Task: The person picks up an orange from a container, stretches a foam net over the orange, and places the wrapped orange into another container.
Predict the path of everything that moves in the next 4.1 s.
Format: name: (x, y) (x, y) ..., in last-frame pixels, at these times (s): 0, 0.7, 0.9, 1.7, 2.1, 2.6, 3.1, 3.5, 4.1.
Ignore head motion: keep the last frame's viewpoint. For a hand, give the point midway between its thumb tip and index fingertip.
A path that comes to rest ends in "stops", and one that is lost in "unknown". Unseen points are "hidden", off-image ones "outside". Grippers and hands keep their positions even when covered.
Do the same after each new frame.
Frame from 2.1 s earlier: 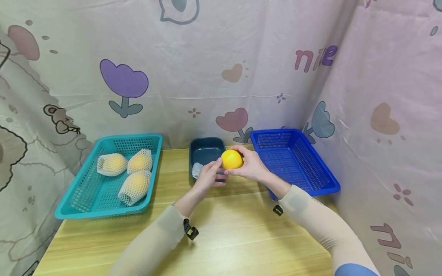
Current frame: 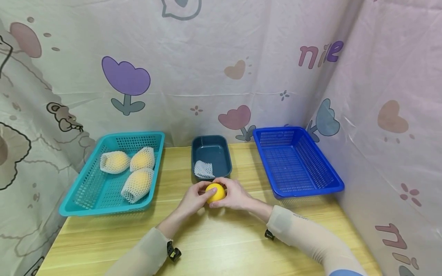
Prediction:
left hand: (211, 189) (211, 193) (211, 193) (208, 192) (202, 183) (199, 172) (196, 173) (197, 171) (197, 164)

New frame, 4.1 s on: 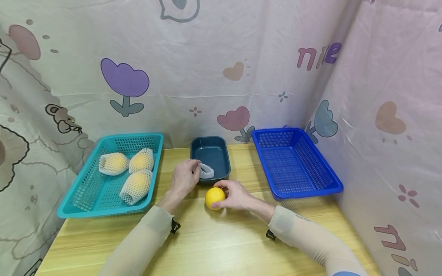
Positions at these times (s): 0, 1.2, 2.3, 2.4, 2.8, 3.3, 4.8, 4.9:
white foam net: (205, 171) (209, 160) (223, 157) (224, 157) (220, 173) (217, 173) (214, 188) (214, 189)
left hand: (195, 165) (188, 160) (208, 174) (208, 175) (208, 178) (208, 171) (198, 184) (199, 185)
right hand: (208, 198) (209, 184) (212, 167) (212, 167) (214, 168) (214, 167) (219, 182) (219, 184)

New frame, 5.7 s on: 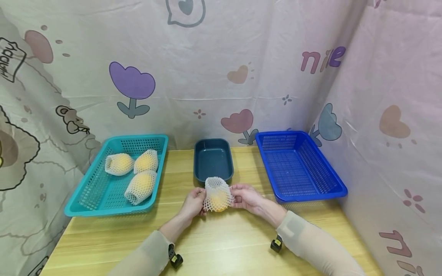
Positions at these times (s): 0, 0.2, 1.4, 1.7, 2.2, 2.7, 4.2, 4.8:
orange: (219, 200) (219, 200) (218, 200) (219, 199) (219, 200) (218, 200) (217, 193) (216, 189)
left hand: (202, 195) (202, 197) (204, 196) (215, 198) (215, 202) (212, 206) (208, 192) (204, 187)
right hand: (224, 194) (224, 196) (220, 195) (215, 197) (215, 201) (214, 204) (216, 194) (218, 186)

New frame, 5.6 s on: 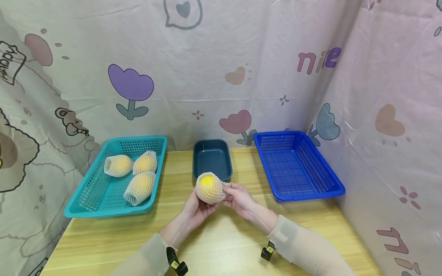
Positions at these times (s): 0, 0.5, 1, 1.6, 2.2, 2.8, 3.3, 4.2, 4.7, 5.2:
orange: (210, 188) (208, 187) (217, 186) (218, 185) (211, 187) (204, 183) (195, 180) (155, 169) (128, 168) (112, 174)
white foam net: (211, 189) (209, 188) (216, 188) (217, 188) (210, 189) (203, 185) (194, 183) (155, 170) (128, 169) (112, 176)
left hand: (201, 185) (201, 187) (204, 187) (204, 185) (206, 184) (200, 181) (193, 178) (151, 164) (122, 165) (102, 172)
right hand: (217, 188) (217, 184) (212, 187) (213, 187) (206, 191) (200, 191) (194, 192) (169, 199) (154, 207) (147, 209)

